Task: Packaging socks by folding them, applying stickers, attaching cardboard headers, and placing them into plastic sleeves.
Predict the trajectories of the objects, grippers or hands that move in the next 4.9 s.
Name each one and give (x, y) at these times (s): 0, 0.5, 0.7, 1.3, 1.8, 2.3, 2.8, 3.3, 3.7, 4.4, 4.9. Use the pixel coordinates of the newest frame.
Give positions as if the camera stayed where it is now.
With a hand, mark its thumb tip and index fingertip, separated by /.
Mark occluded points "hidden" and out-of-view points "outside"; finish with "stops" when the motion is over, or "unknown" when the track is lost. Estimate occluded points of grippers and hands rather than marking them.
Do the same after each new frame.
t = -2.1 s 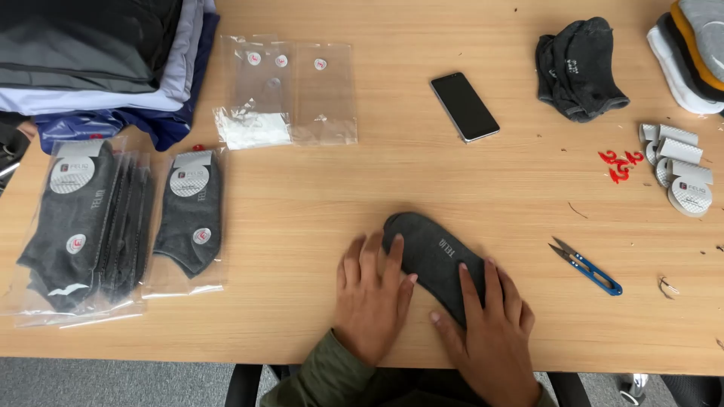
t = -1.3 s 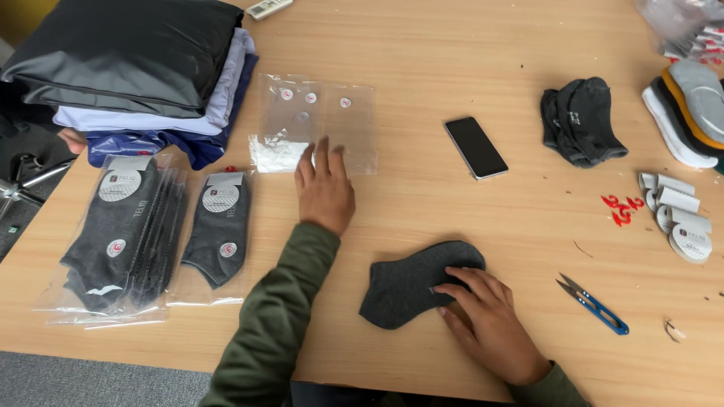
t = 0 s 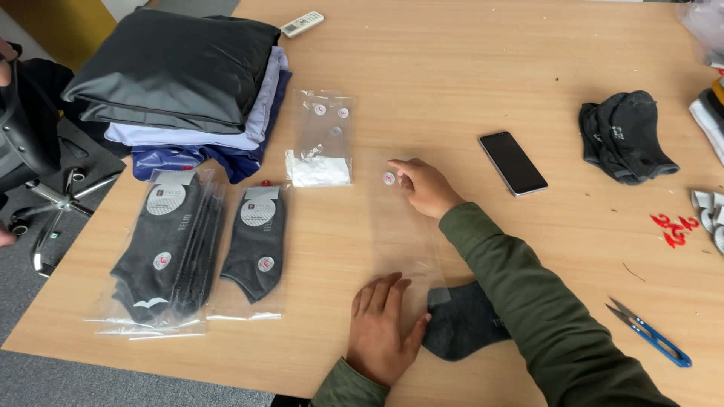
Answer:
round white and red sticker: (389, 177) (397, 176) (402, 170) (524, 302) (528, 336) (499, 342) (473, 343) (467, 352) (469, 356) (468, 354) (466, 348)
left hand: (425, 315)/(410, 282) (425, 314)/(408, 283) (424, 315)/(407, 282) (421, 317)/(400, 280) (447, 366)/(466, 342) (452, 364)/(461, 345) (460, 365)/(464, 348) (456, 362)/(456, 334) stops
right hand: (408, 177)/(390, 163) (402, 173)/(397, 178) (402, 167)/(403, 175) (533, 305)/(522, 296) (538, 342)/(528, 324) (503, 350)/(501, 345) (478, 340)/(472, 337) (472, 351)/(468, 349) (473, 352)/(468, 353) (471, 351)/(472, 350) (480, 368)/(464, 350)

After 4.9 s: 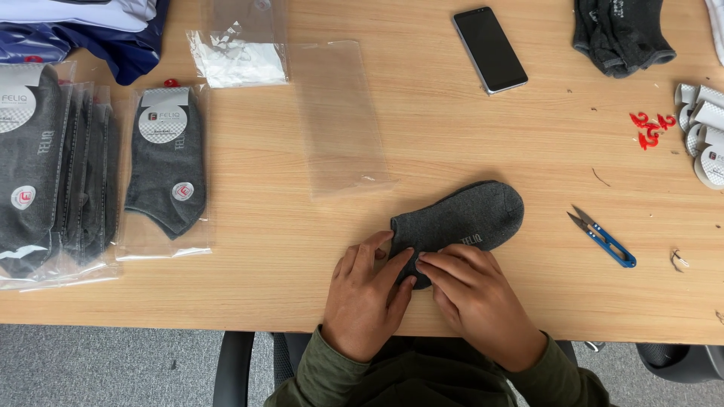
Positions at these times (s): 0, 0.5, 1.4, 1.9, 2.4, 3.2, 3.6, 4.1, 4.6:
dark grey ankle socks: (455, 227) (455, 227) (453, 230) (450, 246) (450, 246) (454, 248) (459, 253) stops
round white and red sticker: (422, 259) (433, 276) (433, 276) (433, 276) (433, 276) (430, 279) (437, 287) (444, 291) (443, 290)
white cardboard header: (713, 159) (713, 159) (713, 159) (720, 153) (721, 166) (556, 198) (549, 201) (533, 199) (546, 182)
left hand: (411, 277)/(412, 250) (409, 277)/(411, 250) (330, 231)/(334, 211) (322, 237)/(330, 201) (302, 238)/(304, 193) (470, 190)/(450, 185) (474, 197)/(469, 182) (476, 193)/(494, 176) (474, 193)/(490, 177)
right hand: (434, 280)/(419, 264) (427, 308)/(420, 271) (406, 283)/(406, 250) outside outside (591, 205)/(590, 176) (590, 202)/(583, 182) (575, 189)/(563, 173) (591, 183)/(586, 169)

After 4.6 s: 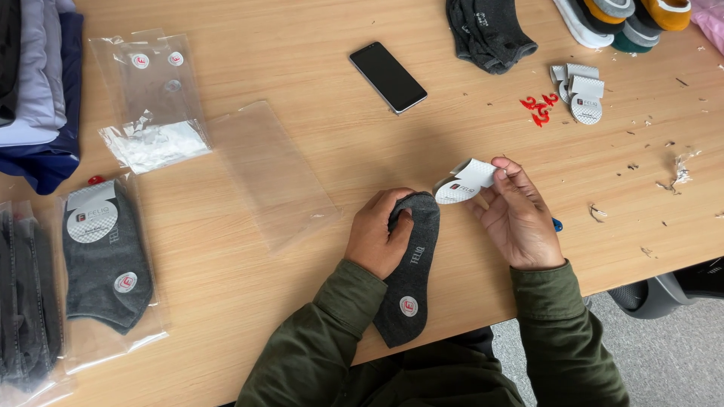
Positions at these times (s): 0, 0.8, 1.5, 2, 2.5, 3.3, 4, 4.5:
round white and red sticker: (408, 305) (409, 305) (409, 306) (410, 304) (409, 304) (411, 298) (414, 298) (420, 294)
white cardboard header: (465, 182) (461, 184) (453, 190) (443, 205) (429, 207) (408, 220) (410, 220) (415, 220)
left hand: (406, 209)/(415, 191) (405, 208)/(416, 190) (406, 208)/(416, 191) (402, 208)/(412, 193) (403, 208)/(412, 188) (404, 202)/(392, 188) (406, 200)/(398, 183) (402, 203)/(395, 188)
right hand: (500, 173)/(493, 162) (492, 175)/(480, 163) (489, 181)/(476, 164) (478, 205)/(471, 185) (460, 190)/(451, 173) (429, 204)/(417, 186) (431, 208)/(413, 189) (433, 209)/(411, 187)

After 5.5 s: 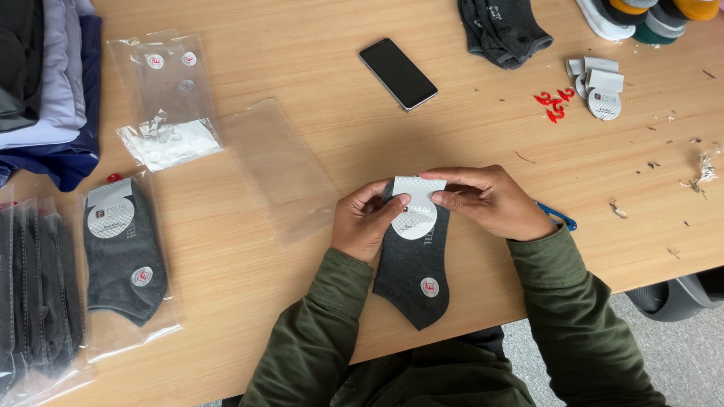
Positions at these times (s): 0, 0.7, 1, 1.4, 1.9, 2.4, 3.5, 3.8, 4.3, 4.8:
dark grey ankle socks: (414, 253) (416, 249) (416, 246) (417, 248) (425, 251) (426, 253) (429, 253) (430, 255) (429, 254) (429, 244)
round white and red sticker: (430, 287) (435, 282) (438, 277) (438, 280) (450, 278) (449, 284) (454, 286) (455, 287) (455, 287) (459, 274)
small red plastic hook: (555, 115) (555, 115) (555, 115) (555, 115) (555, 115) (555, 115) (555, 117) (509, 132) (492, 133) (526, 139)
left hand: (415, 197)/(404, 178) (411, 195)/(397, 167) (407, 193)/(394, 165) (407, 194)/(394, 162) (402, 200)/(407, 170) (407, 201)/(399, 173) (407, 197)/(403, 183) (414, 201)/(410, 184) (412, 200)/(409, 185) (401, 190)/(395, 177)
right hand: (437, 201)/(421, 173) (438, 200)/(433, 168) (432, 196)/(433, 180) (427, 194)/(427, 185) (431, 192)/(433, 186) (422, 193)/(418, 184) (565, 122)/(569, 112) (508, 132)/(505, 118) (496, 126)/(494, 118) (417, 195)/(408, 199)

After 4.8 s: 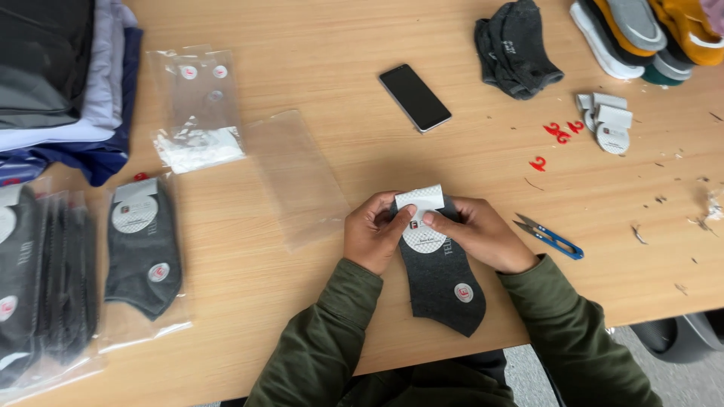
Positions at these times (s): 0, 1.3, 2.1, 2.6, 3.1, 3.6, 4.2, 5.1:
dark grey ankle socks: (437, 261) (467, 248) (471, 249) (420, 283) (414, 284) (450, 395) (449, 376) (437, 371)
clear plastic sleeve: (299, 179) (313, 206) (307, 197) (330, 223) (355, 224) (374, 225) (383, 216) (393, 237)
round white and red sticker: (464, 293) (490, 284) (493, 285) (456, 311) (449, 312) outside outside (465, 406)
white cardboard header: (422, 219) (462, 201) (467, 202) (399, 240) (392, 241) (429, 364) (427, 330) (430, 322)
left hand: (412, 207)/(407, 194) (320, 286)/(331, 267) (325, 279)/(310, 248) (306, 300)/(299, 278) (315, 296)/(320, 273) (376, 279)/(350, 256) (380, 303)/(382, 274) (390, 354)/(410, 337)
right hand: (428, 213)/(418, 216) (460, 207)/(454, 205) (464, 208)/(455, 204) (397, 246)/(385, 243) (392, 245)/(378, 241) (430, 365)/(423, 363) (428, 330)/(418, 333) (427, 319)/(418, 291)

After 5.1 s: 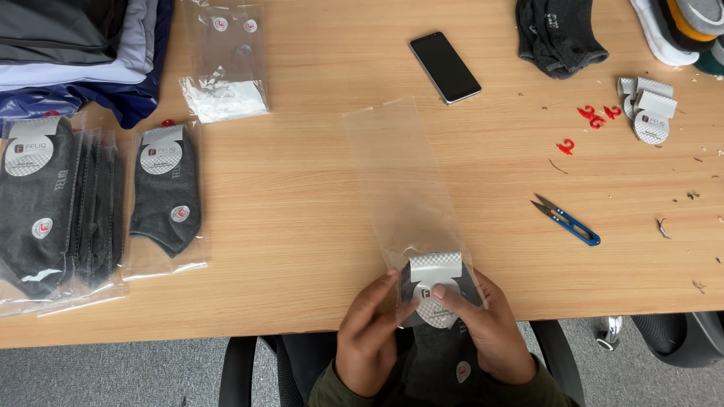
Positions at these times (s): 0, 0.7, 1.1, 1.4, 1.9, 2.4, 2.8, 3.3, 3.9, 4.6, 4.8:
dark grey ankle socks: (439, 336) (434, 335) (432, 322) (425, 313) (416, 296) (411, 277) (407, 258) (403, 257) (403, 260) (401, 242) (400, 238)
clear plastic sleeve: (409, 203) (384, 216) (400, 223) (384, 216) (383, 214) (388, 218) (391, 201) (391, 205) (391, 207) (386, 207) (386, 203)
round white and red sticker: (463, 371) (459, 369) (466, 360) (456, 352) (454, 335) (441, 311) (431, 294) (428, 292) (425, 290) hidden hidden
white cardboard header: (437, 289) (426, 292) (417, 278) (409, 268) (399, 252) (395, 231) (396, 212) (393, 214) (392, 214) (386, 199) (385, 195)
left hand: (395, 313)/(416, 299) (410, 286)/(398, 259) (410, 283)/(407, 256) (400, 275)/(393, 250) (398, 279)/(391, 249) (391, 265)/(385, 238) (388, 240)/(371, 214) (389, 244)/(374, 218) (385, 240)/(374, 217) (394, 250)/(384, 224) (389, 241)/(374, 217)
right hand: (434, 286)/(428, 259) (428, 293)/(441, 271) (432, 301)/(424, 286) (434, 303)/(419, 291) (438, 299)/(426, 292) (432, 302)/(443, 262) (430, 312)/(428, 293) (408, 316)/(401, 275) (416, 318)/(396, 282) (433, 292)/(408, 244) (421, 289)/(409, 246)

